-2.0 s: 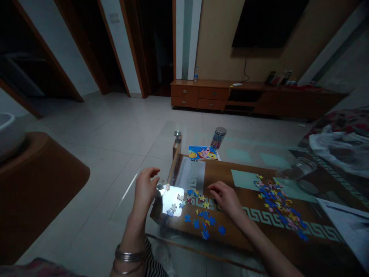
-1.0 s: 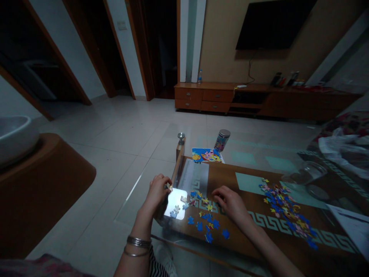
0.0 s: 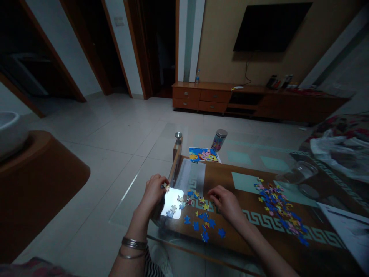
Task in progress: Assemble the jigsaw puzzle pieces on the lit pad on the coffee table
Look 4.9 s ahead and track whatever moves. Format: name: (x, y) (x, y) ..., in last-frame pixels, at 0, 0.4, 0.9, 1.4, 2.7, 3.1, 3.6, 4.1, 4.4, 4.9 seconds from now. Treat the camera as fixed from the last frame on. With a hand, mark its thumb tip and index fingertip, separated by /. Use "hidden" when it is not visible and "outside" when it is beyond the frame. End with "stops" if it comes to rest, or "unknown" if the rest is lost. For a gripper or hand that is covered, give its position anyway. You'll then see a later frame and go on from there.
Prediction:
left hand: (163, 189)/(168, 186) (162, 189)/(168, 186) (162, 190)/(167, 185) (163, 190)/(167, 186) (159, 187)/(161, 184) (159, 187)/(161, 184) (159, 188)/(161, 184) (158, 187)/(161, 185) (153, 208)/(158, 205) (170, 220)/(171, 213)
right hand: (213, 196)/(208, 197) (213, 196)/(208, 197) (213, 197)/(209, 198) (213, 197)/(208, 197) (191, 222)/(188, 221) (192, 222)/(187, 219) (190, 221)/(186, 221) (191, 218)/(185, 217) (190, 223)/(183, 221) (188, 228)/(183, 224)

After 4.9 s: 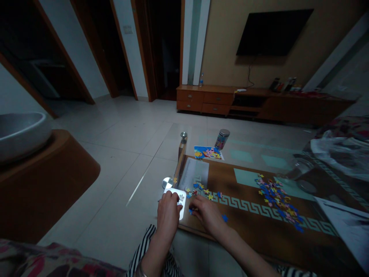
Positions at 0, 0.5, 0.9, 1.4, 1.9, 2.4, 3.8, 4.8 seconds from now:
blue puzzle piece: (191, 212) (184, 210) (183, 210) (183, 211) (182, 212) (183, 212) hidden (185, 209)
left hand: (179, 207)/(179, 201) (174, 212)/(179, 208) (177, 214)/(180, 208) (173, 215)/(180, 208) (173, 214)/(179, 210) (173, 215)/(180, 210) (181, 208)/(181, 209) (184, 208)/(183, 207)
right hand: (195, 214)/(190, 210) (187, 211)/(184, 209) (186, 210)/(185, 209) (186, 211)/(184, 210) (184, 212)/(183, 211) (187, 213)/(183, 210) (188, 207)/(185, 209) (188, 206)/(184, 206)

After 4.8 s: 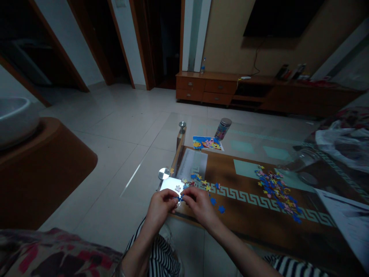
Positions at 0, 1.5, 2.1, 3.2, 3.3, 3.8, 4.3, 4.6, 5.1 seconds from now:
blue puzzle piece: (182, 199) (181, 201) (185, 192) stops
left hand: (180, 200)/(179, 198) (178, 202)/(179, 201) (181, 195)/(179, 193) (184, 194)/(182, 194) (184, 194)/(182, 194) (185, 195)/(183, 195) stops
right hand: (184, 197)/(180, 197) (184, 199)/(180, 202) (186, 192)/(184, 190) (185, 195)/(181, 193) (185, 195)/(181, 193) (188, 197)/(181, 194) (186, 196)/(182, 193) (185, 195)/(181, 192) (187, 195)/(184, 194)

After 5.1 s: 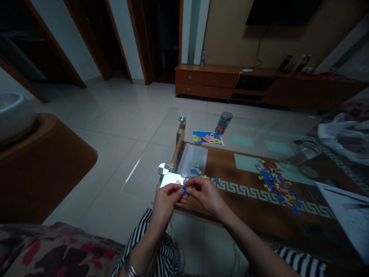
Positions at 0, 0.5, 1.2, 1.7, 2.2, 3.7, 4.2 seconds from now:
blue puzzle piece: (186, 189) (185, 188) (185, 187) (185, 190) (184, 188) (186, 184) (186, 182)

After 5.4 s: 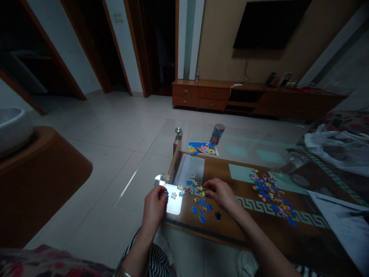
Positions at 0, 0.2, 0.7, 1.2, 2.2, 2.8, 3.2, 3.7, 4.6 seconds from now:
left hand: (167, 195)/(168, 193) (166, 195)/(169, 194) (165, 202)/(171, 196) (170, 193)/(176, 189) (163, 186)/(165, 187) (168, 188)/(171, 187) (170, 186)/(175, 183) (175, 180)/(178, 179) (175, 179)/(177, 178)
right hand: (208, 192)/(204, 189) (201, 188)/(197, 187) (213, 180)/(209, 178) (207, 186)/(204, 187) (194, 180)/(192, 179) (198, 179)/(192, 179) (206, 182)/(202, 182) (209, 182)/(204, 182) (212, 180)/(206, 179)

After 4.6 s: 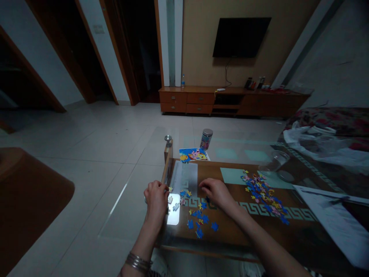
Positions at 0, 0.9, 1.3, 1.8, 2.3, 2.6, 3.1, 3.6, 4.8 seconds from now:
yellow puzzle piece: hidden hidden (201, 205) (186, 197) (173, 189) (173, 190) (167, 192) (166, 192) (162, 192)
left hand: (166, 192)/(169, 191) (193, 214)/(193, 207) (190, 211)/(192, 210) (190, 211)/(192, 209) (161, 198)/(165, 198) (156, 197)/(159, 197) (154, 197)/(158, 196) (156, 195)/(157, 188) (158, 194)/(160, 189)
right hand: (204, 188)/(199, 188) (203, 207)/(200, 204) (209, 203)/(206, 202) (205, 206)/(202, 204) (175, 187)/(170, 187) (174, 191)/(171, 191) (174, 187)/(171, 186) (169, 192)/(167, 191) (166, 190)/(163, 191)

